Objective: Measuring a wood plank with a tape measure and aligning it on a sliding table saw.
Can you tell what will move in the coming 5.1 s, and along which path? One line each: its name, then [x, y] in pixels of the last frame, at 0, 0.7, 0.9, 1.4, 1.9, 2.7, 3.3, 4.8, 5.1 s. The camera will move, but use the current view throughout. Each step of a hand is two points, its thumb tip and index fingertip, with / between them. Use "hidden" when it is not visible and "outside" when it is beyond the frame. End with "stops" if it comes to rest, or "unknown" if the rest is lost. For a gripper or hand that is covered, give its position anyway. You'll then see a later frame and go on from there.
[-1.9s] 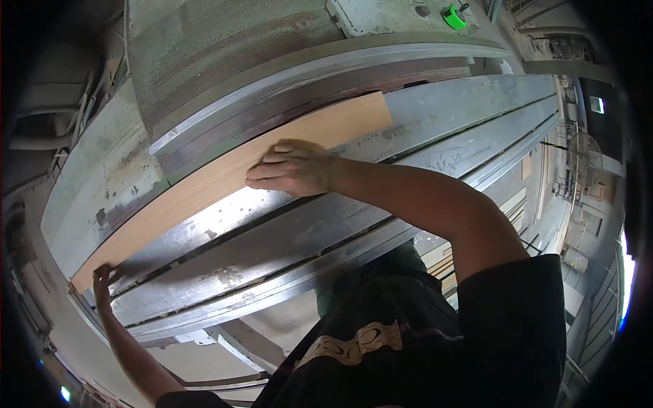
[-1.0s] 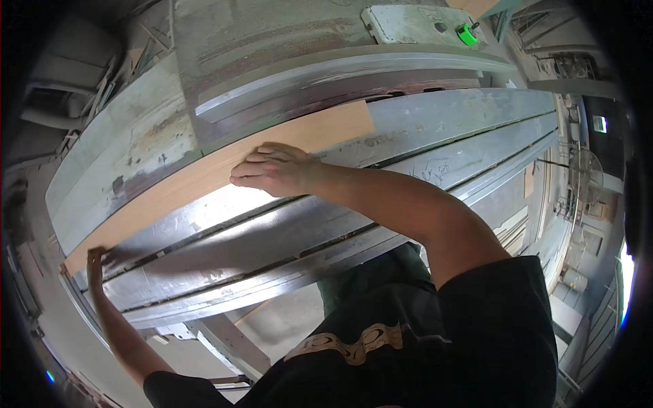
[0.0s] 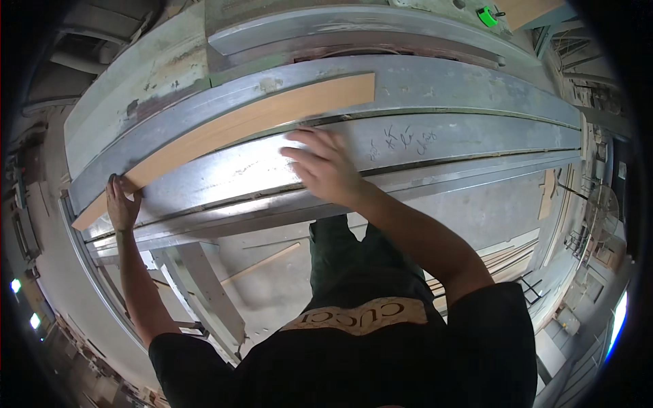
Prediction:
long light wood plank: [216, 134] [233, 119] [244, 125] [272, 139] [285, 123] [318, 127] [318, 127] [245, 111] [239, 92]
aluminium sliding saw table: [306, 153] [306, 153] [306, 153] [306, 153] [306, 153] [382, 111] [402, 116] [212, 138] [154, 149]
left hand: [132, 183]/[117, 166] [132, 176]/[116, 173] [128, 180]/[108, 188] [134, 198]/[113, 197] [238, 153]/[232, 116] [247, 153]/[217, 160] [238, 151]/[213, 160] [175, 154]/[156, 169] [157, 122]/[138, 142]
right hand: [299, 153]/[288, 139] [393, 87]/[397, 72] [412, 96]/[419, 79] [454, 116]/[457, 102] [486, 113]/[482, 114] [503, 141]/[513, 151] [506, 137]/[517, 149] [425, 96]/[413, 54] [454, 75]/[440, 39]

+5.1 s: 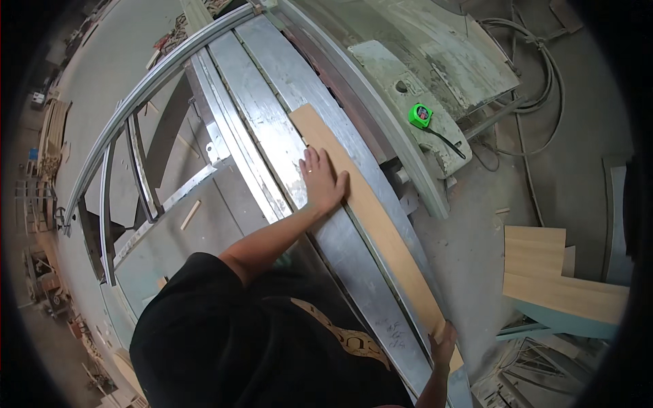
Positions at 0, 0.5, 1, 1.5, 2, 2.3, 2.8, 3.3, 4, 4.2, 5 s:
long light wood plank: [375, 224] [391, 182] [383, 168] [382, 176] [374, 164] [374, 160] [362, 143] [370, 134] [361, 119] [360, 118] [355, 114]
aluminium sliding saw table: [342, 230] [342, 230] [342, 230] [342, 230] [321, 195] [323, 192] [317, 181] [338, 189] [330, 185] stops
left hand: [344, 172]/[319, 150] [355, 115]/[332, 96] [342, 94]/[319, 80] [335, 91]/[312, 77] [329, 91]/[307, 78] [329, 90]/[308, 77] [328, 89]/[307, 77] [346, 95]/[325, 82] [349, 144]/[341, 127] [347, 142]/[340, 126] [332, 131]/[330, 120]
right hand: [431, 336]/[448, 321] [437, 306]/[455, 287] [429, 291]/[447, 272] [425, 283]/[441, 265] [418, 280]/[433, 262] [416, 275]/[431, 259] [354, 177]/[358, 160] [369, 164]/[370, 148] [361, 149]/[362, 135] unknown

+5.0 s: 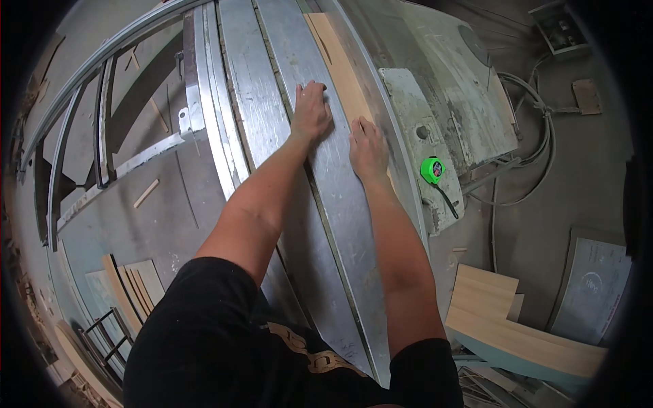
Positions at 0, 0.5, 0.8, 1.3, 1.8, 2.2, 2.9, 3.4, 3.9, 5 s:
long light wood plank: [353, 100] [364, 119] [355, 117] [371, 148] [377, 157] [371, 144] [361, 132] [362, 131] [360, 124] [357, 125]
aluminium sliding saw table: [306, 163] [310, 172] [310, 172] [312, 182] [315, 180] [309, 168] [297, 156] stops
left hand: [322, 102]/[323, 87] [361, 193]/[351, 169] [387, 220]/[375, 195] [386, 212]/[372, 190] [384, 192]/[366, 170] [378, 178]/[359, 155] [368, 181]/[351, 160] [379, 243]/[369, 220] [395, 243]/[386, 218] [382, 211]/[368, 186]
right hand: [351, 137]/[356, 121] [361, 156]/[366, 140] [355, 155]/[359, 140] [383, 210]/[386, 195] [393, 255]/[400, 242] [389, 243]/[396, 229] [383, 218]/[384, 205] [376, 202]/[380, 189] [372, 189]/[377, 176] [382, 209]/[387, 194]

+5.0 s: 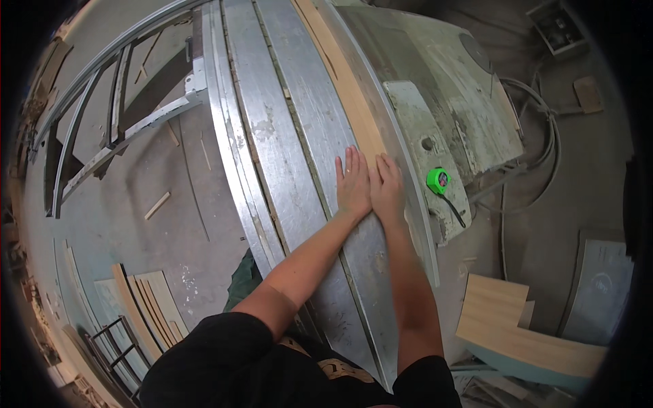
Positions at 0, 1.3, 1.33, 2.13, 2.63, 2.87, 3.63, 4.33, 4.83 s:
long light wood plank: [349, 90] [363, 116] [363, 118] [361, 130] [362, 138] [361, 152] [364, 155] [365, 162] [364, 162]
aluminium sliding saw table: [296, 128] [297, 133] [298, 135] [303, 159] [306, 164] [306, 169] [314, 178] [318, 189] [318, 189]
left hand: [374, 176]/[360, 151] [366, 157]/[352, 135] [366, 157]/[352, 136] [393, 244]/[389, 222] [387, 233]/[384, 214] [384, 226]/[377, 212] [382, 222]/[376, 209] [314, 244]/[297, 227] [317, 244]/[298, 227]
right hand: [373, 170]/[379, 157] [379, 213]/[385, 200] [379, 212]/[385, 199] [374, 198]/[377, 184] [373, 192]/[377, 181] [390, 197]/[390, 187] [399, 213]/[396, 205] stops

